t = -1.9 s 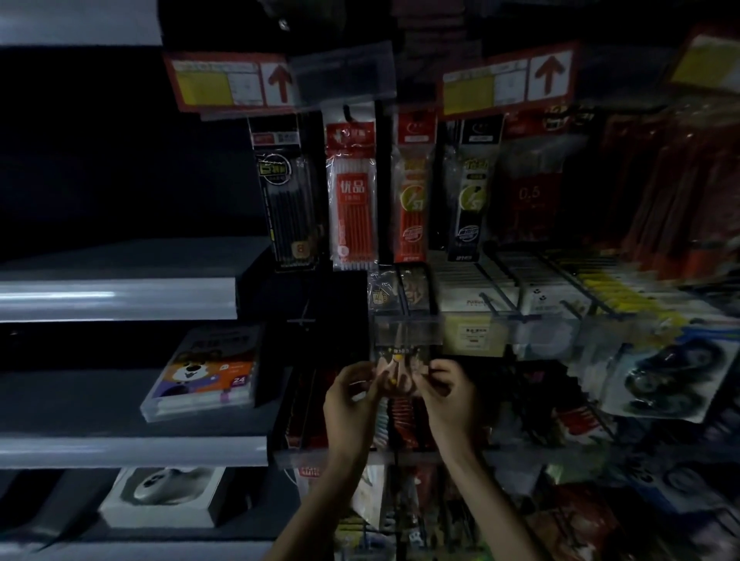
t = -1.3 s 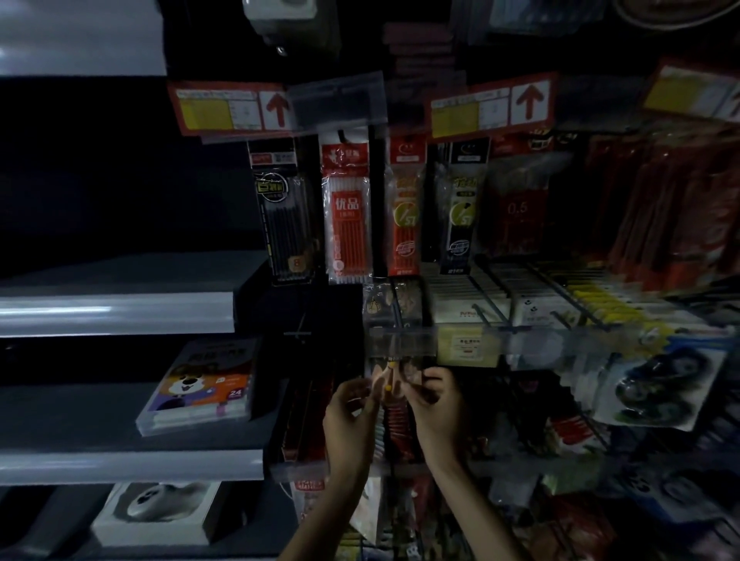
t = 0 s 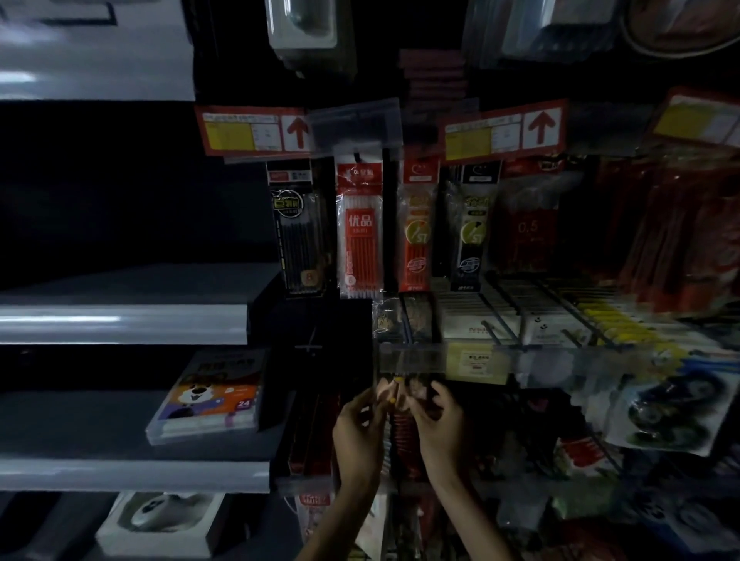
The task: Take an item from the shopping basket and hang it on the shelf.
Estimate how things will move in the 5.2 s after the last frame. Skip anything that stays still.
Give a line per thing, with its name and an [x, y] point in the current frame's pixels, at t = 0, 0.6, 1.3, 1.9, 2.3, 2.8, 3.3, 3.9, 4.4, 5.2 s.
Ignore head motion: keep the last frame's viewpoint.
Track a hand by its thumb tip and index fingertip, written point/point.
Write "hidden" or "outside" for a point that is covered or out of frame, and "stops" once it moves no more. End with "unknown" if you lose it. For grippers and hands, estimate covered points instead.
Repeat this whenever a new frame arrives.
left hand: [387, 397]/[380, 386] [371, 436]/[361, 417] outside unknown
right hand: [411, 400]/[428, 382] [414, 439]/[430, 413] outside outside unknown

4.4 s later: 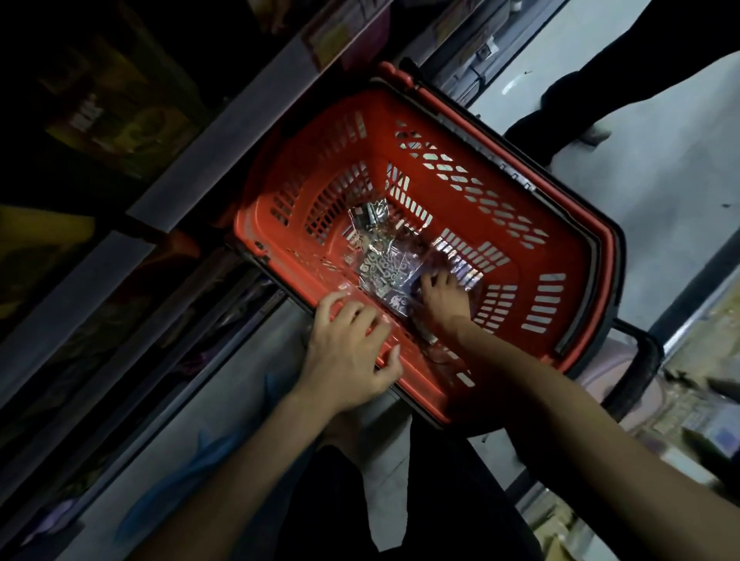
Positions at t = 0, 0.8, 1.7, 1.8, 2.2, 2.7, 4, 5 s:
purple scissors pack: [434, 273] [428, 270] [393, 227] [395, 224] [396, 219] [391, 225] [446, 213] outside
purple scissors pack: hidden hidden [434, 272] [434, 272] [434, 272] [428, 266] [682, 434] hidden
left hand: [390, 342]/[377, 329] [414, 325]/[391, 253] [368, 261]/[370, 236] [367, 260]/[368, 237] [368, 263]/[369, 242] [366, 264]/[369, 248] [494, 269]/[487, 236] unknown
right hand: [417, 306]/[433, 279] [448, 276]/[438, 273] [427, 274]/[436, 285] [426, 290]/[436, 289] [433, 303]/[446, 264] [431, 295]/[445, 272] [615, 285]/[604, 232] outside

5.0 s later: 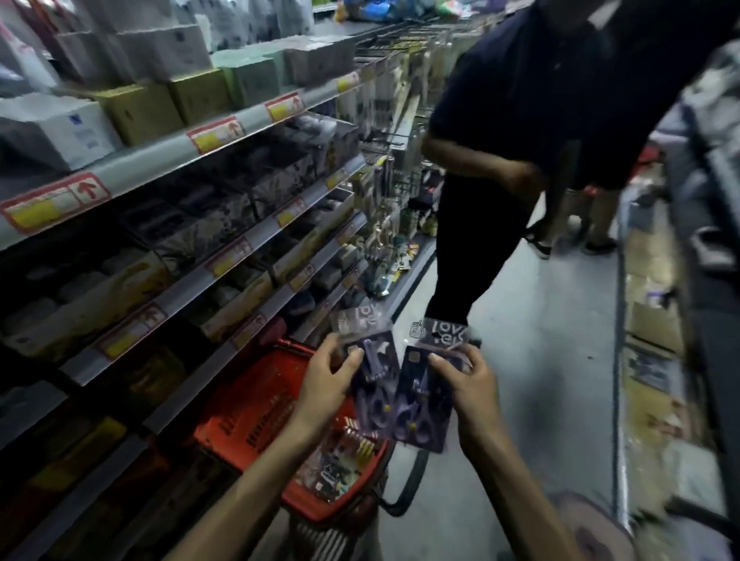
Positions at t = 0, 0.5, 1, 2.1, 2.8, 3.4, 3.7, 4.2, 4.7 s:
purple scissors pack: [372, 372] [505, 447] outside hidden hidden hidden hidden hidden hidden
purple scissors pack: [428, 384] outside hidden hidden hidden hidden hidden hidden hidden
left hand: [360, 348]/[364, 337] [484, 414]/[491, 411] outside unknown
right hand: [433, 358]/[440, 354] [666, 550]/[647, 543] outside unknown

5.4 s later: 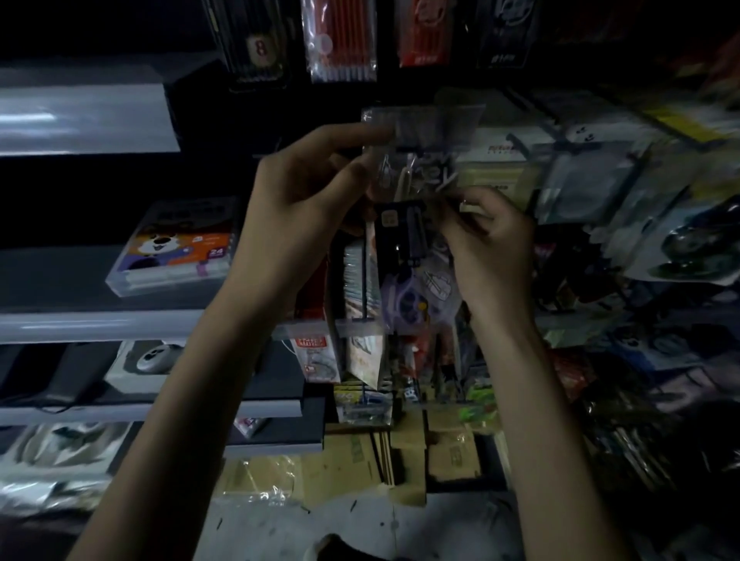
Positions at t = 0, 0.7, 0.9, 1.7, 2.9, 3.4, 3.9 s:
purple scissors pack: [414, 252] [404, 238] [409, 231] [416, 227] [407, 197] [404, 200] [402, 195]
purple scissors pack: hidden [444, 311] [445, 305] [461, 313] hidden hidden hidden
clear plastic price tag holder: [423, 130] [428, 127] [425, 130] [418, 171] stops
left hand: [363, 163]/[383, 144] [357, 177]/[376, 144] [362, 179]/[378, 149] [380, 259]/[379, 252] [373, 247]/[370, 245] [383, 249]/[361, 238] [381, 241]/[375, 240]
right hand: [434, 195]/[437, 200] [429, 186]/[435, 194] [430, 187]/[432, 199] [431, 199]/[432, 208] [419, 235]/[428, 249] [409, 242]/[430, 239] [405, 234]/[430, 261]

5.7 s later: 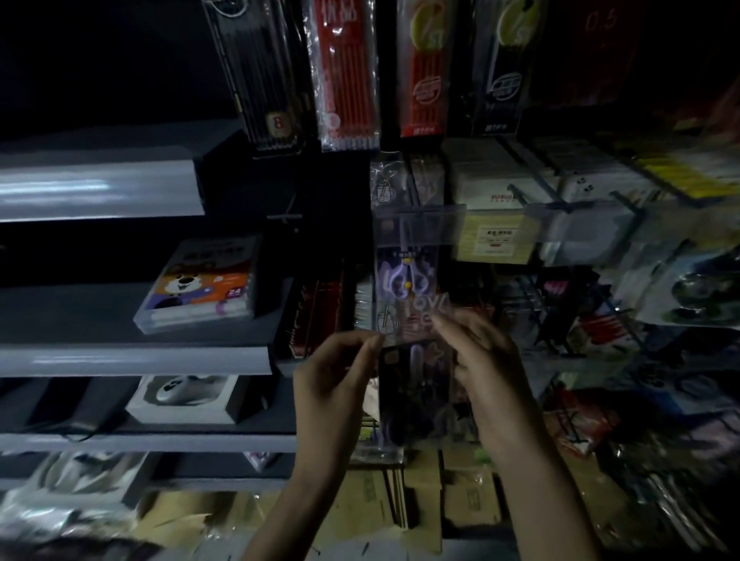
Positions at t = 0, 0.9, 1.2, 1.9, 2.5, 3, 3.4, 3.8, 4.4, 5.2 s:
purple scissors pack: [414, 372] [459, 352] [443, 331] [417, 284] [416, 278] [412, 278] [414, 278] [415, 277] [414, 269] [410, 250]
clear plastic price tag holder: [419, 227] [419, 227] [431, 197] [427, 190] [432, 197] [419, 226] stops
left hand: [378, 344]/[388, 343] [393, 244]/[391, 259] [382, 218]/[392, 207] [376, 226]/[388, 206] [375, 232]/[384, 212] [390, 293]/[380, 276] [388, 303]/[385, 290] [388, 311]/[383, 308] [389, 313]/[386, 314] [394, 284]/[369, 272]
right hand: [434, 309]/[432, 308] [470, 313]/[466, 315] [465, 287]/[459, 284] [441, 238]/[434, 245] [434, 235]/[434, 237] [430, 238]/[429, 241] [469, 265]/[452, 252] [441, 309]/[447, 306] [426, 307]/[441, 306] [419, 286]/[447, 265]

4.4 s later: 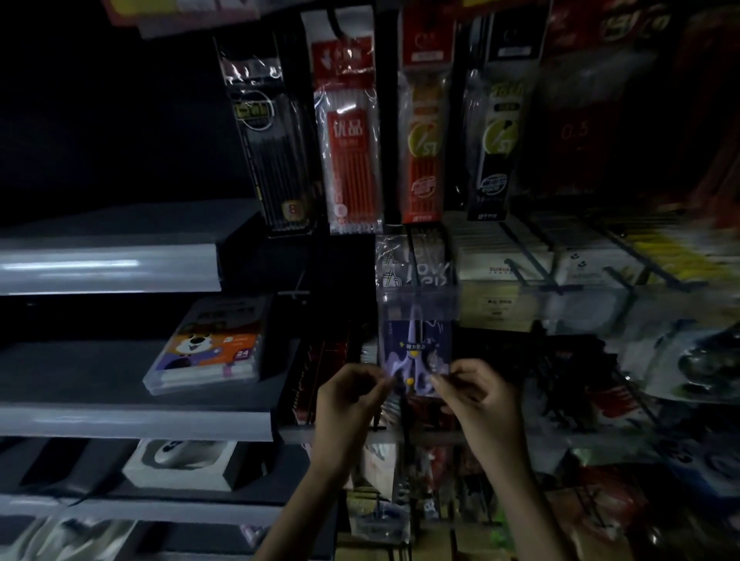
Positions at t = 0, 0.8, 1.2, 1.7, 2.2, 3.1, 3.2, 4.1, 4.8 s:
purple scissors pack: [416, 338] [413, 317] [412, 318] [411, 316] [410, 324] hidden hidden hidden hidden
left hand: [392, 381]/[389, 382] [397, 351]/[374, 337] [392, 349]/[386, 334] [393, 347]/[384, 333] [392, 370]/[380, 350] outside outside unknown
right hand: [429, 377]/[443, 375] [422, 352]/[450, 331] [416, 347]/[428, 338] [414, 344]/[436, 335] [420, 369]/[444, 344] outside outside unknown

